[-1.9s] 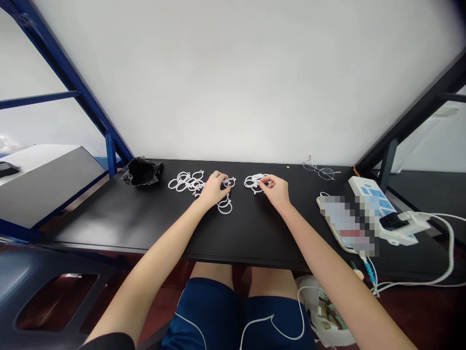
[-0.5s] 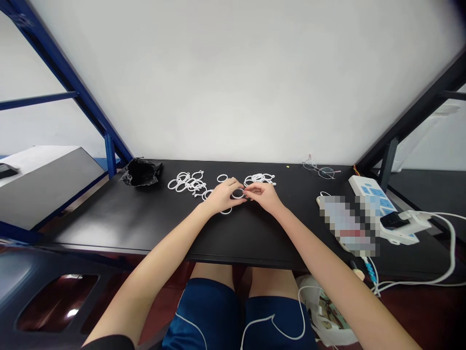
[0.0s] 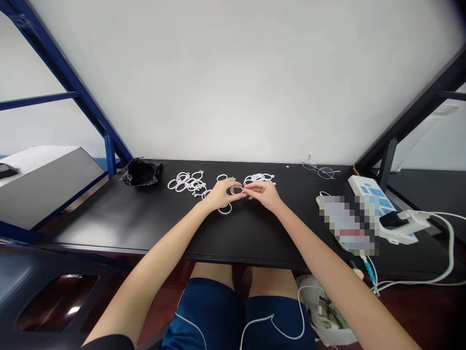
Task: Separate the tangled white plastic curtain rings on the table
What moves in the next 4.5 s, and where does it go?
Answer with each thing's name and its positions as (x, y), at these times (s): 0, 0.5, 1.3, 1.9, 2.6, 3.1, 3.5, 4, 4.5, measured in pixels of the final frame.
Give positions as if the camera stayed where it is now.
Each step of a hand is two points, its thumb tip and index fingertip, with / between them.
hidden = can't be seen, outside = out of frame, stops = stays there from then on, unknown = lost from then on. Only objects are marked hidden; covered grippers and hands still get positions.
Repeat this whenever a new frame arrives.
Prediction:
white plastic curtain ring: (237, 191) (236, 191) (236, 191) (236, 191) (237, 189) (257, 174) (256, 179) hidden hidden
white plastic curtain ring: hidden hidden hidden hidden hidden (228, 181) (228, 181) (229, 181) (239, 186)
left hand: (246, 195)/(244, 189) (245, 196)/(243, 188) (245, 197)/(243, 189) (245, 197)/(243, 189) (245, 196)/(244, 184) (231, 185)/(230, 178) (226, 185)/(227, 183) (228, 181)/(229, 180) (243, 191)/(246, 190)
right hand: (244, 192)/(244, 189) (243, 193)/(244, 191) (243, 194)/(245, 192) (244, 194)/(245, 193) (243, 192)/(244, 191) (262, 175)/(264, 176) (262, 182)/(262, 181) (262, 184)/(260, 180) (243, 190)/(243, 185)

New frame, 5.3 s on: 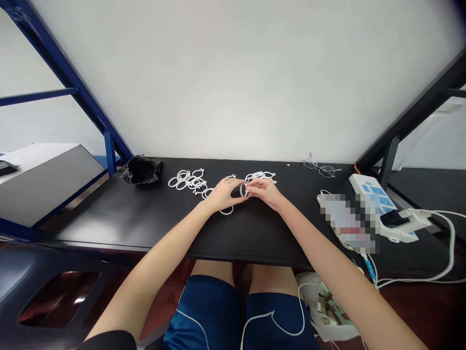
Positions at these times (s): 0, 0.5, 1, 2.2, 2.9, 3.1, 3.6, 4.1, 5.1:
white plastic curtain ring: (243, 190) (241, 185) (240, 183) (265, 168) (262, 176) hidden hidden hidden hidden
white plastic curtain ring: hidden hidden hidden (230, 180) (230, 181) (230, 179) (242, 185) (247, 184) (241, 182)
left hand: (247, 198)/(248, 184) (245, 192)/(246, 180) (243, 189)/(247, 178) (235, 185)/(236, 182) (231, 186)/(232, 188) (230, 184)/(231, 186) (244, 188)/(244, 190) (246, 185)/(245, 187) (246, 190)/(245, 178)
right hand: (247, 189)/(247, 187) (246, 188)/(247, 185) (248, 186)/(246, 187) (271, 171)/(271, 170) (269, 180)/(268, 178) (269, 177)/(267, 174) (251, 182)/(249, 176) (252, 182)/(251, 180) (249, 186)/(249, 183)

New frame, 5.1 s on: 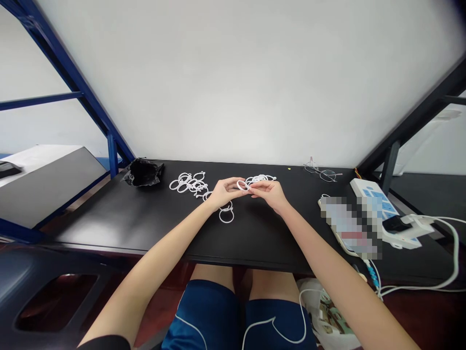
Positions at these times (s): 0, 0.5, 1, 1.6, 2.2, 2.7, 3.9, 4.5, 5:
white plastic curtain ring: (242, 186) (240, 184) (239, 184) (270, 170) (269, 180) (268, 182) hidden hidden hidden
white plastic curtain ring: (226, 216) (226, 216) (226, 216) (226, 216) (226, 216) (226, 216) (234, 188) (246, 194) (244, 194)
left hand: (247, 194)/(246, 182) (245, 190)/(245, 182) (244, 191)/(245, 182) (235, 181)/(235, 178) (232, 182)/(233, 180) (227, 200)/(242, 199) (233, 182)/(236, 185) (251, 201)/(253, 185) (250, 200)/(250, 186)
right hand: (250, 190)/(250, 187) (248, 191)/(248, 189) (247, 191)/(249, 190) (273, 175)/(275, 177) (274, 182)/(273, 181) (274, 180)/(274, 182) (255, 185)/(256, 185) (246, 190)/(247, 191) (250, 188)/(253, 194)

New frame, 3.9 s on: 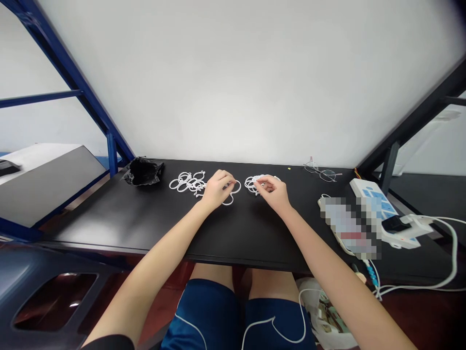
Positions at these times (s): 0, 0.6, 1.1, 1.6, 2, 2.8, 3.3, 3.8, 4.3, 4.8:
white plastic curtain ring: (234, 187) (246, 193) (244, 193) (248, 197) (249, 194) (246, 192) (245, 187) (262, 182) hidden hidden
white plastic curtain ring: hidden (211, 196) (211, 196) (211, 196) (211, 196) (211, 196) (211, 196) (222, 195) (233, 194) (243, 198)
left hand: (233, 182)/(236, 185) (252, 201)/(254, 185) (250, 200)/(250, 185) (256, 209)/(254, 192) (255, 199)/(253, 194) (250, 197)/(250, 190) (249, 196)/(245, 182) (230, 195)/(234, 195) (232, 189)/(239, 190) (242, 193)/(240, 193)
right hand: (255, 184)/(256, 184) (246, 189)/(247, 191) (250, 187)/(253, 194) (249, 189)/(263, 201) (255, 185)/(263, 200) (252, 186)/(259, 201) (250, 185)/(253, 189) (268, 177)/(271, 182) (258, 180)/(260, 184) (242, 195)/(245, 193)

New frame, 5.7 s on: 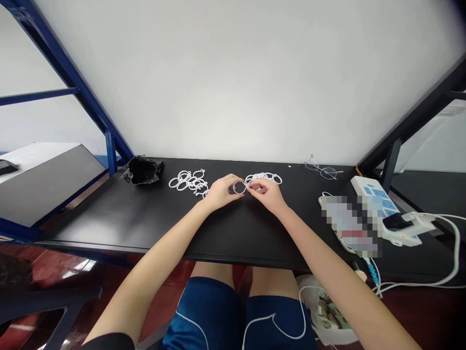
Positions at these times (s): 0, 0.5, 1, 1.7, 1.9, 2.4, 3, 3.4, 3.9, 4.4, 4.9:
white plastic curtain ring: (239, 188) (239, 189) (239, 189) (240, 186) (246, 180) (250, 181) hidden hidden hidden hidden hidden
bunch of tangled white rings: (189, 181) (189, 181) (189, 181) (189, 181) (189, 181) (189, 181) (187, 181) (190, 182) (200, 187) (206, 193) (203, 191)
left hand: (244, 195)/(245, 183) (243, 195)/(245, 185) (243, 196)/(245, 187) (242, 193)/(246, 182) (239, 192)/(242, 179) (228, 187)/(224, 173) (215, 181)/(215, 171) (207, 172)/(203, 164) (207, 172)/(203, 173) (209, 179)/(210, 175) (210, 174)/(210, 172)
right hand: (248, 189)/(248, 187) (248, 191)/(248, 194) (248, 191)/(249, 195) (248, 190)/(248, 192) (254, 184)/(253, 185) (261, 181)/(261, 182) stops

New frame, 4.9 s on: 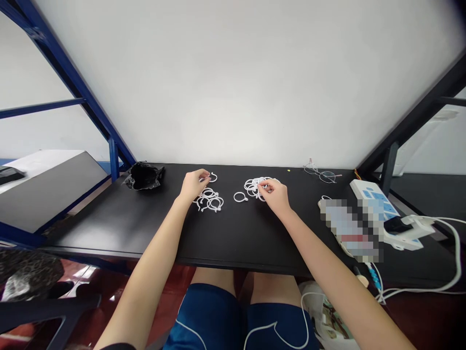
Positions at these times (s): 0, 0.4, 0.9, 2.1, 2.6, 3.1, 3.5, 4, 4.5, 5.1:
white plastic curtain ring: (203, 178) (221, 185) (240, 193) (240, 197) (242, 196) (240, 198) (237, 199) (239, 199) hidden hidden
white plastic curtain ring: (212, 177) (212, 177) (212, 177) (212, 177) (213, 177) (219, 181) (225, 185) (240, 188) (240, 194) (237, 199)
left hand: (210, 179)/(210, 177) (229, 180)/(224, 178) (238, 188)/(235, 187) (241, 191)/(231, 189) (223, 186)/(223, 180) (222, 190)/(229, 189) (223, 192)/(231, 190) (236, 194)/(240, 200) (245, 198)/(246, 193) (243, 202)/(241, 200)
right hand: (260, 186)/(259, 188) (255, 187)/(255, 187) (240, 202)/(237, 186) (236, 205)/(239, 196) (240, 203)/(240, 194) (242, 204)/(242, 199) (242, 201)/(242, 198) (245, 192)/(241, 183) (245, 192)/(243, 191) (237, 201)/(237, 202)

